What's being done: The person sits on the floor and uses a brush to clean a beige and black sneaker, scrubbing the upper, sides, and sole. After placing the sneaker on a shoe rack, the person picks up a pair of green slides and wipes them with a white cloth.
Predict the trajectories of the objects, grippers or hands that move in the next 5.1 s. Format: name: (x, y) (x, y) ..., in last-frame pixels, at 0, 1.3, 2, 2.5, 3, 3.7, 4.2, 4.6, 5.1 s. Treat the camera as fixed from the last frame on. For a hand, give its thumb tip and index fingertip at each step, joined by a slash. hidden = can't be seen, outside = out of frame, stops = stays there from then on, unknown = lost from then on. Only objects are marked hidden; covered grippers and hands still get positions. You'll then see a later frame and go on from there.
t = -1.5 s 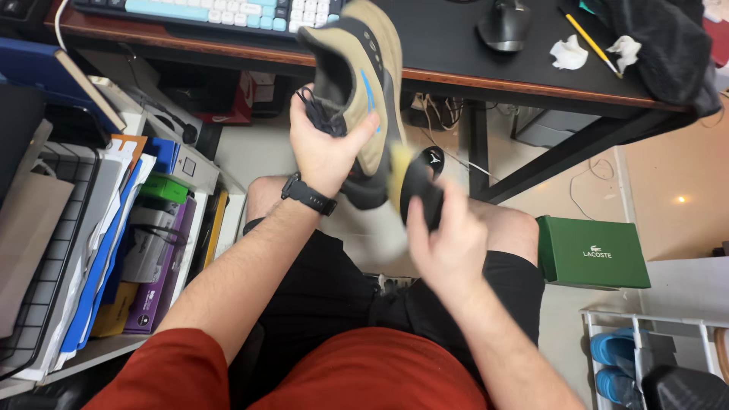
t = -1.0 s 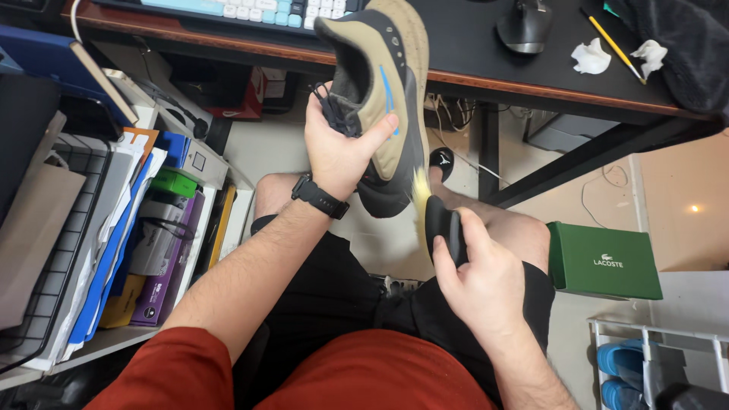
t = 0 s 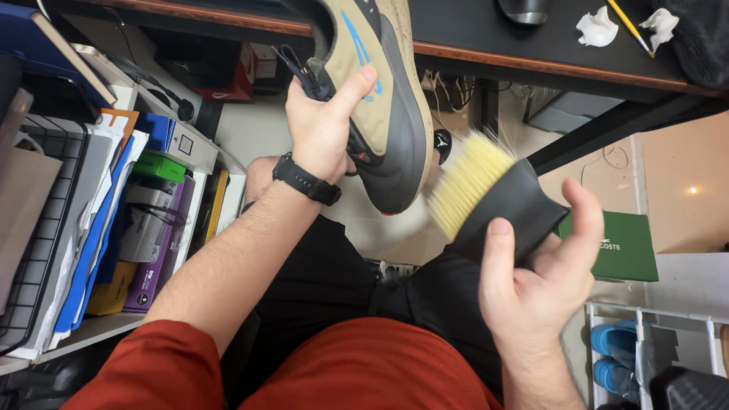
beige and black sneaker: (374, 91) (406, 127) (416, 122) (415, 69) (402, 40) (397, 47) (384, 48) stops
black brush with yellow bristles: (497, 205) (524, 129) (490, 129) (457, 235) (479, 157) (438, 180) (468, 176) (461, 186) (466, 157)
left hand: (367, 73)/(350, 51) (407, 105)/(405, 100) (427, 133)/(389, 86) (426, 71)/(366, 11) (415, 37)/outside (411, 35)/outside (399, 37)/outside (389, 33)/outside (390, 41)/outside
right hand: (501, 229)/(564, 196) (541, 160)/(513, 154) (527, 150)/(497, 145) (463, 254)/(508, 222) (481, 174)/(522, 143) (445, 185)/(476, 152) (474, 179)/(504, 152) (467, 180)/(496, 149) (456, 184)/(492, 156)

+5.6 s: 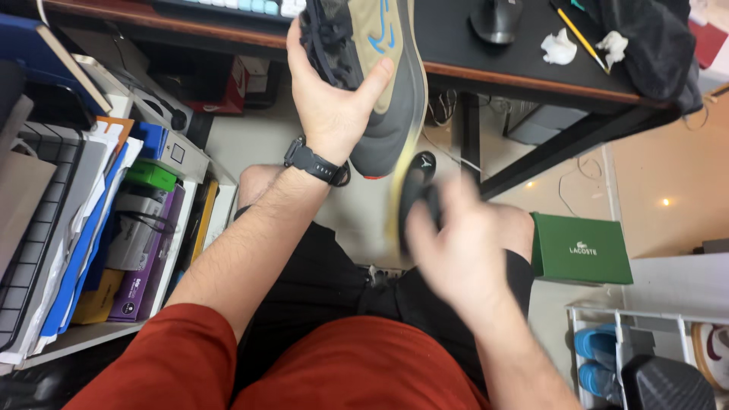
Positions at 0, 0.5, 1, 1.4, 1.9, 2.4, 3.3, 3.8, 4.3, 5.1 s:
beige and black sneaker: (371, 66) (374, 66) (378, 66) (380, 64) (396, 60) (398, 71) (425, 81) (419, 91) (421, 91) (423, 101)
black brush with yellow bristles: (412, 205) (407, 245) (458, 148) (501, 89) (441, 225) (523, 52) (464, 189) (518, 87) (573, 59) (519, 201)
left hand: (386, 60)/(307, 8) (387, 65)/(313, 10) (391, 72)/(318, 8) (398, 79)/(321, 7) (405, 86)/(335, 4) (405, 100)/(348, 24) (415, 130)/(375, 38) (414, 140)/(378, 51) (412, 141)/(381, 51) (400, 136)/(392, 59)
right hand: (424, 207)/(433, 172) (425, 211)/(438, 196) (472, 165)/(493, 151) (507, 144)/(541, 124) (439, 211)/(458, 204) (530, 107)/(564, 87) (464, 177)/(479, 160) (537, 94)/(565, 73) (564, 91)/(601, 60) (540, 199)/(559, 158)

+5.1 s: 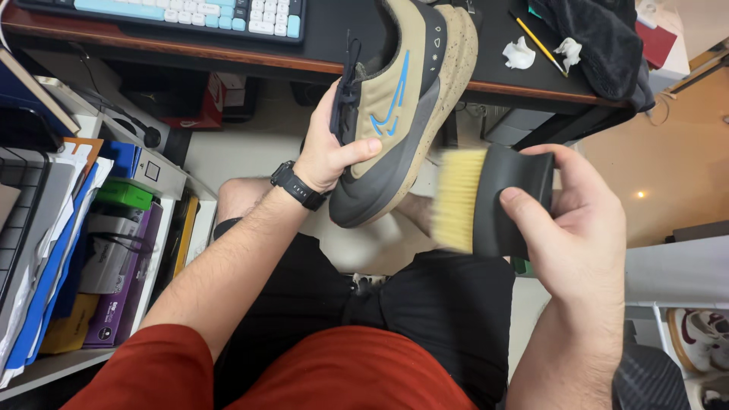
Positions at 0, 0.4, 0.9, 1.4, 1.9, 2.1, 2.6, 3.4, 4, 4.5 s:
beige and black sneaker: (399, 112) (400, 111) (398, 107) (416, 96) (419, 125) (403, 124) (407, 107) (329, 80) (326, 75) (332, 72)
black brush with yellow bristles: (492, 202) (466, 136) (435, 181) (471, 153) (489, 144) (473, 137) (519, 163) (459, 194) (389, 162) (420, 185)
left hand: (379, 145)/(368, 73) (385, 149)/(363, 71) (388, 148)/(359, 67) (422, 126)/(372, 69) (390, 104)/(423, 107) (371, 95)/(428, 106) (405, 103)/(369, 79) (308, 85)/(308, 58) (302, 84)/(304, 58) (311, 87)/(300, 53)
right hand: (511, 199)/(525, 160) (475, 149)/(500, 122) (447, 196)/(465, 165) (528, 177)/(504, 142) (524, 163)/(495, 134) (520, 150)/(487, 130) (547, 181)/(549, 167) (454, 204)/(472, 193) (410, 200)/(420, 179) (429, 208)/(446, 194)

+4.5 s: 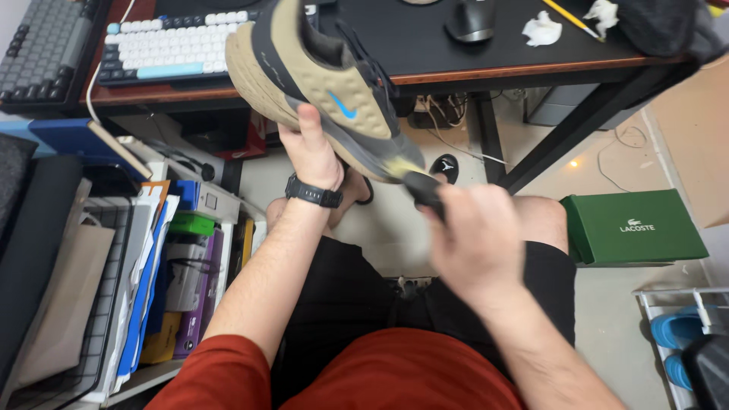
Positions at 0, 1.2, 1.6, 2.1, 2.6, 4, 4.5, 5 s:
beige and black sneaker: (326, 93) (345, 100) (338, 99) (322, 102) (319, 100) (322, 90) (353, 90) (361, 107)
black brush with yellow bristles: (416, 184) (427, 162) (401, 164) (432, 209) (369, 177) (463, 200) (399, 136) (382, 88)
left hand: (306, 112)/(297, 82) (338, 110)/(313, 84) (326, 111)/(313, 86) (297, 105)/(300, 80) (293, 103)/(306, 76) (288, 88)/(296, 77) (345, 112)/(323, 85) (368, 140)/(341, 94)
right hand: (429, 205)/(442, 189) (435, 173)/(451, 163) (414, 187)/(437, 182) (424, 214)/(438, 207) (372, 193)/(388, 171) (460, 208)/(468, 197) (412, 159)/(434, 140) (394, 120)/(417, 101)

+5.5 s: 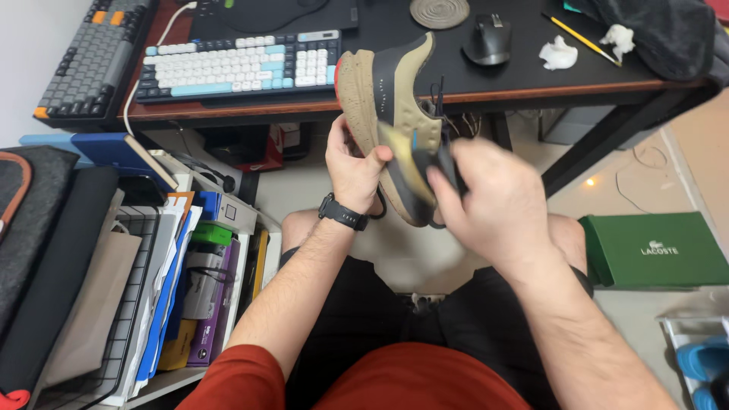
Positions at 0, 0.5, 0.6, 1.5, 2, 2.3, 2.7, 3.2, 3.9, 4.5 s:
beige and black sneaker: (392, 123) (400, 128) (392, 128) (384, 140) (383, 140) (382, 133) (378, 133) (390, 141) (395, 138) (387, 133)
black brush with yellow bristles: (419, 163) (441, 187) (440, 149) (425, 101) (412, 87) (413, 143) (418, 166) (428, 146) (462, 124) (441, 217)
left hand: (386, 153)/(361, 108) (396, 155)/(365, 108) (399, 152)/(366, 110) (405, 162)/(364, 116) (402, 164)/(362, 115) (395, 159)/(356, 113) (394, 154)/(352, 112) (407, 165)/(367, 120) (391, 150)/(365, 118) (383, 135)/(359, 117)
right hand: (431, 164)/(448, 150) (433, 173)/(455, 163) (443, 155)/(466, 145) (434, 123)/(457, 112) (424, 119)/(446, 114) (418, 152)/(436, 153) (425, 159)/(442, 141) (435, 155)/(458, 140) (459, 137)/(478, 126) (448, 226)/(465, 222)

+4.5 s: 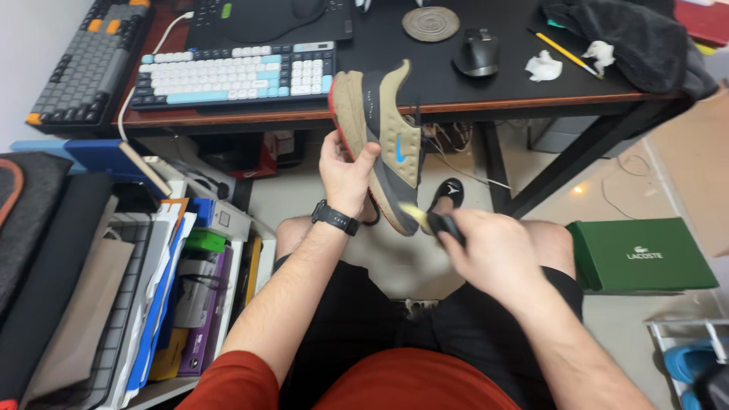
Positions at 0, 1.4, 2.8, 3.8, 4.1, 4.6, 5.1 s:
beige and black sneaker: (380, 142) (349, 152) (449, 174) (439, 173) (443, 179) (459, 155) (483, 129)
black brush with yellow bristles: (433, 222) (427, 202) (561, 99) (554, 152) (508, 180) (578, 188) (531, 230)
left hand: (377, 143)/(354, 127) (295, 126)/(355, 109) (386, 164)/(417, 174) (417, 195)/(423, 161) (445, 207)/(436, 159) (460, 181)/(449, 145) (489, 160)/(471, 122)
right hand: (440, 231)/(456, 227) (437, 206)/(447, 187) (537, 124)/(514, 106) (584, 152)/(559, 143) (538, 188)/(559, 179) (569, 188)/(598, 182) (538, 232)/(561, 221)

